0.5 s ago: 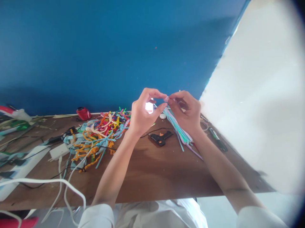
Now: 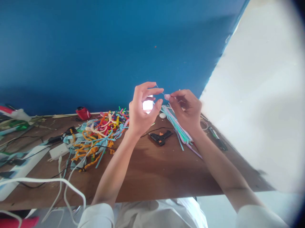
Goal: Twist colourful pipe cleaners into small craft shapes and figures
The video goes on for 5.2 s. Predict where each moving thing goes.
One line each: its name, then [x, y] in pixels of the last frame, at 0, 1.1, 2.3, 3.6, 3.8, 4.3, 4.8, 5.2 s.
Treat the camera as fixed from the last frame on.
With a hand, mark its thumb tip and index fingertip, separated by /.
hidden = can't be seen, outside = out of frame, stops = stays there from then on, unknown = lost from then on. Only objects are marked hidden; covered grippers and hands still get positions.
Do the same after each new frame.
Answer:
pale pink pipe cleaner bunch: [167, 97] [164, 100] [162, 101] [161, 106] [158, 107] [154, 112] [154, 112] [150, 119]
left hand: [164, 102]/[157, 84] [161, 105]/[161, 86] [156, 101]/[153, 87] [134, 87]/[142, 89] [138, 88]/[145, 90] [150, 91]/[158, 92] [137, 86]/[151, 86] [139, 89]/[151, 91]
right hand: [170, 99]/[171, 98] [166, 101]/[166, 101] [165, 103]/[165, 102] [163, 107]/[162, 106] [160, 110]/[158, 101] [159, 116]/[152, 111] [158, 115]/[157, 110] [154, 121]/[147, 119]

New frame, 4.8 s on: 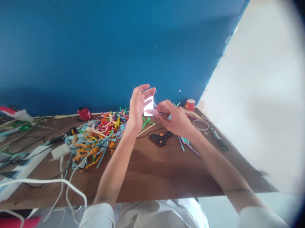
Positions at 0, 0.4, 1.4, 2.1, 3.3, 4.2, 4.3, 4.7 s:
pale pink pipe cleaner bunch: [153, 112] [149, 120] [176, 110] [170, 109] [167, 112] [171, 110] stops
left hand: [137, 87]/[151, 86] [139, 89]/[151, 91] [127, 82]/[150, 85] [147, 87]/[162, 90] [135, 85]/[152, 87] [132, 85]/[151, 86] stops
right hand: [157, 116]/[157, 111] [154, 121]/[147, 120] [162, 111]/[164, 106] [163, 109]/[163, 112] [164, 111]/[164, 110] [162, 106]/[164, 111] [163, 105]/[164, 109] [162, 107]/[160, 110]

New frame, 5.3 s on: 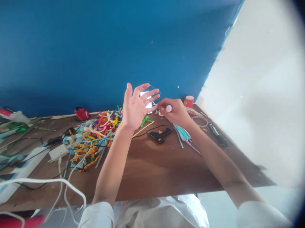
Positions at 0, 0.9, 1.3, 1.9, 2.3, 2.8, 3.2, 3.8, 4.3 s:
pale pink pipe cleaner bunch: [168, 108] [171, 106] [170, 104] [170, 102] [171, 103] [170, 103] [176, 101] stops
left hand: [128, 81]/[151, 82] [123, 79]/[148, 81] [127, 80]/[150, 81] [129, 81]/[148, 82] [132, 81]/[149, 81] [127, 80]/[146, 81] [129, 82]/[148, 83] [142, 84]/[153, 86] [138, 84]/[150, 86]
right hand: [162, 110]/[158, 111] [159, 105]/[156, 106] [158, 104]/[158, 107] [162, 101]/[161, 102] [158, 103]/[159, 108] [162, 102]/[164, 109] [163, 98]/[161, 98] [162, 100]/[163, 102] [164, 98]/[165, 103]

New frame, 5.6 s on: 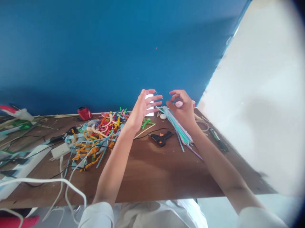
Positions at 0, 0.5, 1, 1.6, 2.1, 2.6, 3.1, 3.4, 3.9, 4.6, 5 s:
pale pink pipe cleaner bunch: [179, 104] [174, 109] [170, 111] [176, 106] [176, 106] [181, 104] [181, 105] [177, 108] [180, 105] [177, 108] [160, 98]
left hand: [144, 89]/[156, 92] [144, 86]/[159, 93] [154, 94]/[161, 99] [155, 94]/[165, 101] [157, 95]/[167, 102] [158, 98]/[165, 104] [152, 95]/[159, 97] [153, 96]/[160, 98] [160, 96]/[157, 106] [171, 114]/[169, 121] [159, 103]/[155, 96]
right hand: [167, 101]/[169, 97] [169, 102]/[166, 101] [168, 105]/[166, 107] [165, 102]/[164, 103] [167, 101]/[168, 106] [172, 98]/[172, 105] [170, 99]/[169, 99] [168, 102]/[168, 105] [171, 100]/[173, 107] [183, 89]/[170, 102] [165, 104]/[165, 107]

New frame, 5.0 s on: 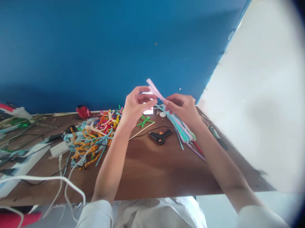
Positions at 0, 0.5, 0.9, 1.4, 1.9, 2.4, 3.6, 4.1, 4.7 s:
pale pink pipe cleaner bunch: [159, 95] [156, 97] [162, 93] [159, 96] [160, 97] [185, 83] [163, 98] stops
left hand: [158, 101]/[153, 93] [158, 104]/[160, 109] [145, 105]/[144, 94] [160, 101]/[162, 102] [156, 107]/[155, 117] [146, 117]/[145, 103] [155, 103]/[158, 101] [162, 100]/[161, 105] [160, 99]/[159, 109]
right hand: [164, 101]/[165, 105] [161, 104]/[162, 105] [166, 98]/[165, 104] [162, 100]/[161, 106] [163, 100]/[164, 105] [187, 86]/[186, 90] [167, 100]/[167, 105] [160, 107]/[160, 109] [166, 99]/[168, 95]

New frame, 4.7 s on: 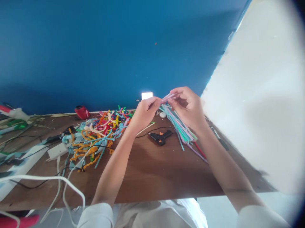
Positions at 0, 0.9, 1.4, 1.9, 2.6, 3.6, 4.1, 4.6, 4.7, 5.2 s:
left hand: [162, 100]/[161, 109] [161, 103]/[159, 109] [162, 104]/[161, 108] [163, 105]/[162, 108] [162, 104]/[158, 115] [162, 102]/[157, 113] [158, 98]/[159, 105] [161, 100]/[162, 105] [162, 101]/[162, 105] [160, 103]/[156, 110]
right hand: [169, 100]/[170, 96] [169, 102]/[170, 104] [165, 105]/[164, 105] [165, 105]/[165, 104] [167, 108]/[162, 110] [165, 107]/[162, 111] [168, 99]/[165, 106] [163, 102]/[163, 105] [163, 103]/[162, 105] [162, 108]/[159, 110]

